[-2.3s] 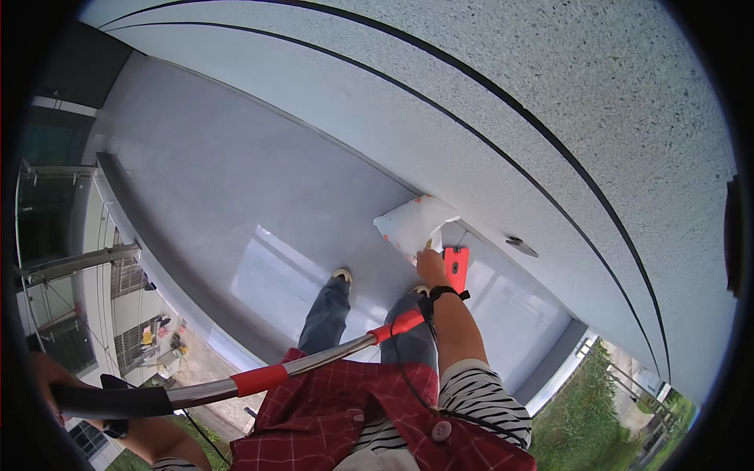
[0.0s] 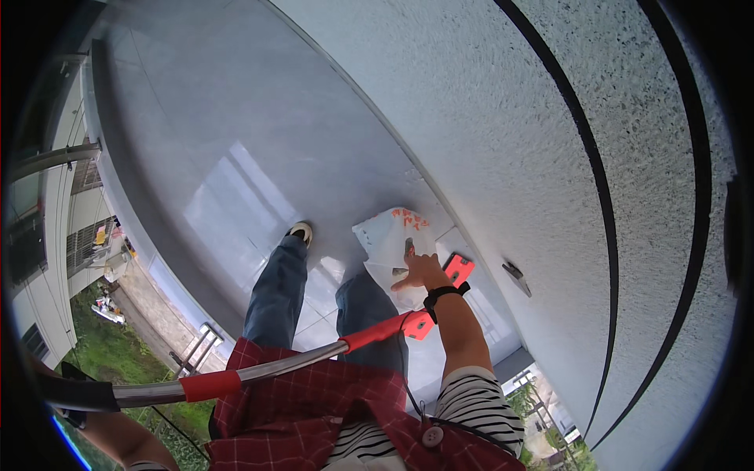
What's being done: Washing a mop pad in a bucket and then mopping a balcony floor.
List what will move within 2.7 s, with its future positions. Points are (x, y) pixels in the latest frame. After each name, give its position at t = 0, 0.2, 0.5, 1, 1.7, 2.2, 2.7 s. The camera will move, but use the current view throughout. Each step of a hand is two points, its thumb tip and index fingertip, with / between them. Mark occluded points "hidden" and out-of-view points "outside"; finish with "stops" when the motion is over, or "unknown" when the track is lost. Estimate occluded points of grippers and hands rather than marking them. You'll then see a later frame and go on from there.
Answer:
white plastic bag with orange print: (395, 245) (393, 246) (393, 241) (386, 238) (389, 192) (378, 168) (391, 173)
red flat mop with metal handle: hidden hidden hidden (313, 346) (254, 285) (277, 283) (348, 406)
right hand: (396, 290)/(411, 261) (395, 303)/(404, 277) (392, 271)/(396, 268) (404, 253)/(405, 255) (413, 208)/(415, 215) (400, 190)/(405, 186) (438, 314)/(442, 315)

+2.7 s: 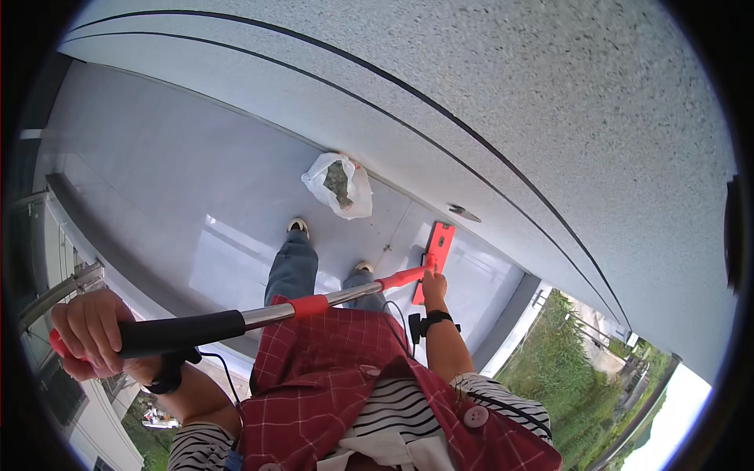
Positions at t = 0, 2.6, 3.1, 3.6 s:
red flat mop with metal handle: (344, 296) (334, 249) (318, 218) (454, 382)
right hand: (424, 269)/(429, 270) (384, 289)/(381, 290) (371, 257)/(367, 255) (431, 320)/(426, 318)

